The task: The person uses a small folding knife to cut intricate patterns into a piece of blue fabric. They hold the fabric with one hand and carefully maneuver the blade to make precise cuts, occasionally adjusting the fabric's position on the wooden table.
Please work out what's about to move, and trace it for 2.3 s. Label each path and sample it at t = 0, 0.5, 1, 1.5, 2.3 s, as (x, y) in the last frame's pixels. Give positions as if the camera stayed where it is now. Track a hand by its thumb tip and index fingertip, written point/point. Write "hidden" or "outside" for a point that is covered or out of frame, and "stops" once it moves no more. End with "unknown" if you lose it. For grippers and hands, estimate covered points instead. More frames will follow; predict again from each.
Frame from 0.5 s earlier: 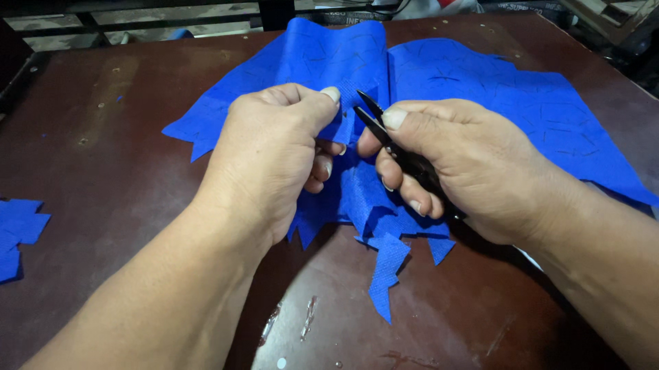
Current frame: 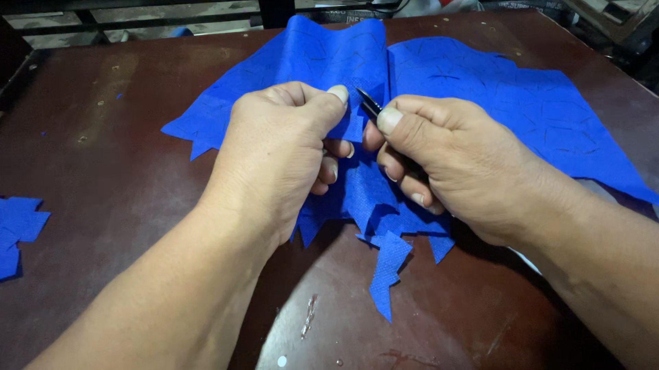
black thread snips: (402, 149) (400, 148) (404, 146) (419, 142) (421, 138)
large blue fabric sheet: (379, 82) (379, 81) (382, 81) (380, 97) (380, 97)
small blue fabric cutout: (349, 122) (351, 122) (364, 133) (339, 107) (238, 98)
left hand: (343, 87)/(341, 119) (346, 88)/(344, 121) (363, 98)/(353, 127) (339, 110)/(339, 104) (223, 91)/(226, 76)
right hand: (383, 110)/(370, 146) (380, 110)/(374, 146) (383, 106)/(393, 152) (409, 89)/(381, 123) (410, 96)/(386, 126)

